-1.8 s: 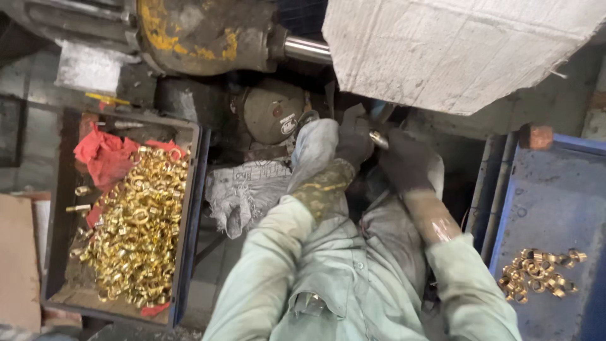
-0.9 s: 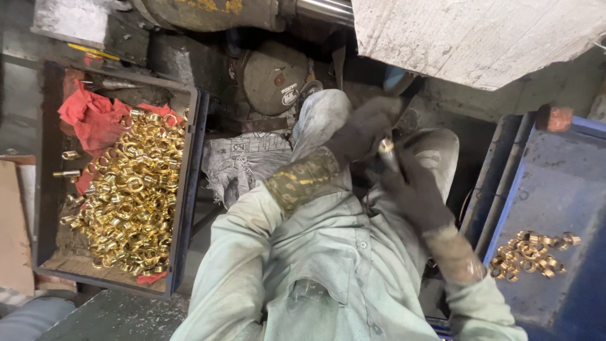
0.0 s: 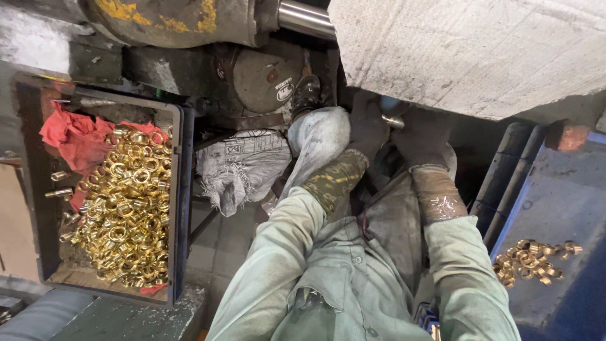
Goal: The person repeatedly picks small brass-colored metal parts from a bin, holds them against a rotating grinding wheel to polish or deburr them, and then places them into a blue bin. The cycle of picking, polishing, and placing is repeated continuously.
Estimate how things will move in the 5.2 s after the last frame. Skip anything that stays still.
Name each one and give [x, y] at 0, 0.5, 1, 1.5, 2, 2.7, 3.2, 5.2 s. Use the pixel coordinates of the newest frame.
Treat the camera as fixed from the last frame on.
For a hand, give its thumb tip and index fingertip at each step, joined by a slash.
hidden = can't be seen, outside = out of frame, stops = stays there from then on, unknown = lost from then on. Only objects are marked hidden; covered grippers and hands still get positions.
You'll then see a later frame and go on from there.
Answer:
steel mandrel rod: [398, 123] [397, 123] [398, 122] [397, 122] [398, 119] [350, 185] [312, 181] [502, 280]
small brass ring: [389, 120] [388, 120] [390, 119] [389, 119] [389, 115] [340, 174] hidden hidden
left hand: [384, 113]/[380, 107] [385, 116]/[381, 107] [380, 110]/[381, 100] [381, 110]/[381, 100] [375, 95]/[377, 87] [328, 186]/[334, 153] [205, 168]/[195, 150] [365, 204]/[375, 179]
right hand: [402, 124]/[407, 114] [400, 124]/[407, 118] [401, 126]/[404, 118] [399, 129]/[403, 117] [400, 121]/[401, 115] [343, 203]/[344, 185] [312, 201]/[310, 173] [490, 272]/[498, 262]

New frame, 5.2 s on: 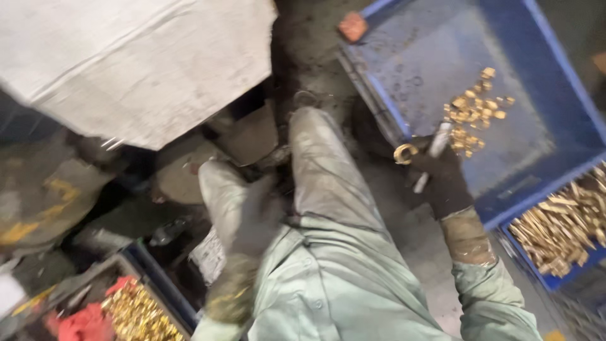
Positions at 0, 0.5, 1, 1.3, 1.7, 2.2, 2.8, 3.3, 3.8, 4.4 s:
steel mandrel rod: [433, 154] [302, 186] [297, 204] [304, 198] [302, 193] [294, 193] [296, 191] [293, 196] [289, 194] [269, 180]
small brass ring: [405, 153] [273, 190] [277, 194] [286, 185] [279, 178] [276, 175] [278, 174] [275, 179] [265, 178] [247, 169]
reddish polishing compound block: [352, 27] [352, 27] [352, 27] [352, 22] [323, 68] [251, 136] [250, 131] [323, 56] [365, 22] [354, 23]
left hand: [279, 201]/[271, 177] [279, 200]/[272, 176] [286, 210]/[278, 188] [283, 193]/[290, 179] [273, 184]/[280, 168] [270, 180]/[279, 165] [274, 178]/[280, 162] [279, 195]/[278, 169] [258, 185]/[266, 167] [236, 182]/[238, 156]
right hand: [417, 158]/[419, 144] [293, 205]/[288, 180] [294, 201]/[290, 174] [343, 43]/[362, 17] [313, 87]/[319, 71] [250, 143]/[247, 136] [247, 136]/[245, 130] [308, 66]/[323, 51] [352, 42]/outside [292, 187]/[279, 169]

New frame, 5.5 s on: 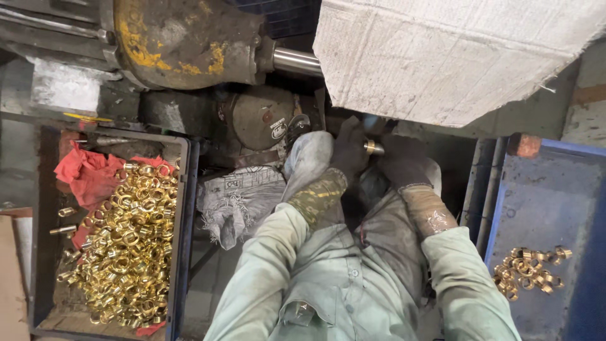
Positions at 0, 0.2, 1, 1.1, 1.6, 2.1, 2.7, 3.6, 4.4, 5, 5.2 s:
left hand: [368, 141]/[364, 128] [366, 144]/[363, 127] [367, 141]/[360, 128] [368, 142]/[360, 126] [371, 147]/[365, 135] [369, 144]/[365, 141] [368, 139]/[364, 129] [370, 139]/[362, 129] [364, 134]/[364, 122] [368, 139]/[364, 130] [370, 139]/[363, 131]
right hand: [378, 158]/[381, 147] [381, 148]/[386, 147] [380, 147]/[383, 142] [378, 148]/[380, 143] [380, 147]/[381, 141] [379, 149]/[383, 143] [382, 150]/[385, 145] [381, 152]/[387, 145] [386, 149]/[388, 146] [382, 153]/[386, 145] [381, 151]/[383, 143]

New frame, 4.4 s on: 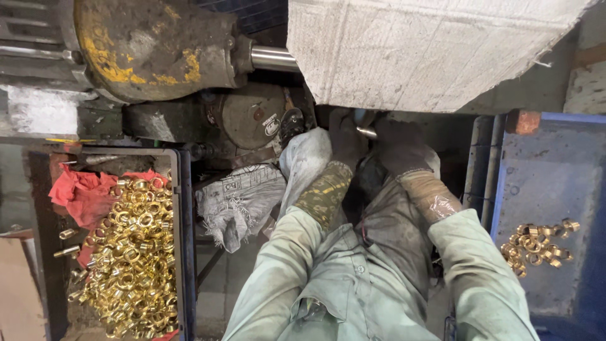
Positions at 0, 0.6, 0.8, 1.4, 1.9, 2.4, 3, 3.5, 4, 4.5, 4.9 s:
steel mandrel rod: [372, 134] [372, 134] [372, 134] [371, 134] [370, 134] [368, 223] [379, 139] [379, 135] stops
small brass ring: [364, 131] [363, 131] [363, 131] [363, 132] [361, 130] [362, 200] [368, 136] stops
left hand: [357, 123]/[356, 111] [362, 128]/[356, 119] [364, 128]/[355, 120] [364, 128]/[359, 124] [359, 122]/[354, 113] [369, 172]/[381, 166] [361, 129]/[357, 118] [362, 129]/[357, 117] [362, 130]/[358, 123] [363, 128]/[358, 122] [362, 127]/[354, 114]
right hand: [380, 137]/[382, 134] [377, 141]/[380, 132] [375, 139]/[377, 131] [374, 142]/[372, 127] [372, 139]/[372, 131] [364, 240]/[353, 216] [378, 145]/[383, 132] [380, 138]/[382, 124] [380, 138]/[384, 127] [378, 137]/[380, 123] [377, 140]/[379, 126]

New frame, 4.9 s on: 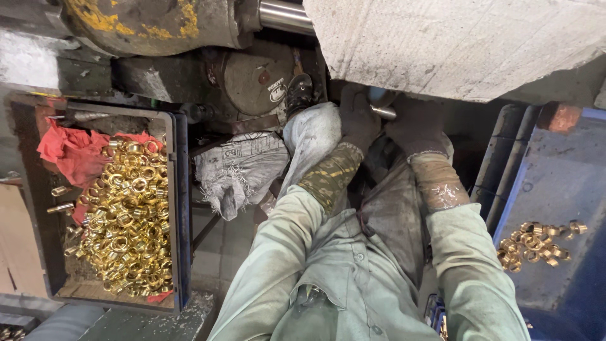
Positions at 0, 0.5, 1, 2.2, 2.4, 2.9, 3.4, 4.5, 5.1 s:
steel mandrel rod: [390, 114] [386, 128] [367, 222] [382, 145] [385, 130] [384, 113] [381, 114] stops
small brass ring: [380, 111] [376, 119] [368, 195] [374, 135] [376, 125] [375, 110] [372, 112] [371, 110] [371, 106]
left hand: [376, 104]/[369, 88] [372, 100]/[371, 84] [384, 192]/[382, 185] [362, 115]/[366, 103] [361, 105]/[361, 88] [371, 96]/[362, 80] [374, 104]/[366, 94] [370, 106]/[362, 90] [375, 98]/[364, 84]
right hand: [391, 120]/[395, 104] [387, 135]/[391, 123] [354, 245]/[352, 216] [380, 159]/[384, 136] [390, 139]/[382, 115] [386, 122]/[389, 113] [385, 117]/[387, 113] [385, 118]/[390, 113] [383, 117]/[386, 109]

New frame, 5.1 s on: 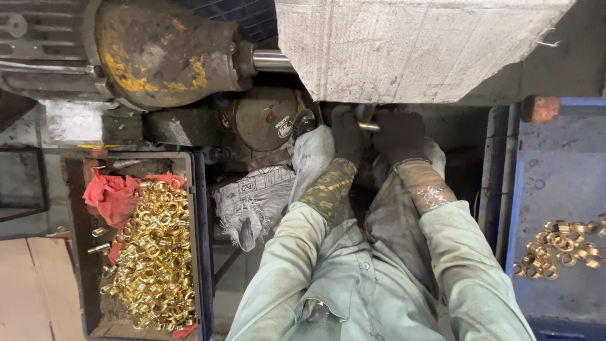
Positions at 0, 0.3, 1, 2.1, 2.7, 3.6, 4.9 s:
steel mandrel rod: [374, 127] [372, 141] [336, 213] [382, 187] [547, 257] [501, 213] [554, 239]
small brass ring: [365, 125] [363, 137] [328, 195] hidden hidden hidden hidden
left hand: [367, 118]/[355, 106] [362, 124]/[357, 114] [316, 204]/[322, 178] [160, 247]/[143, 232] [288, 182]/[287, 171] [321, 177]/[323, 167] [316, 176]/[319, 168]
right hand: [378, 134]/[381, 126] [375, 149]/[376, 137] [328, 234]/[325, 215] [371, 208]/[371, 185] [524, 251]/[531, 250] [500, 214]/[496, 204] [531, 234]/[536, 227]

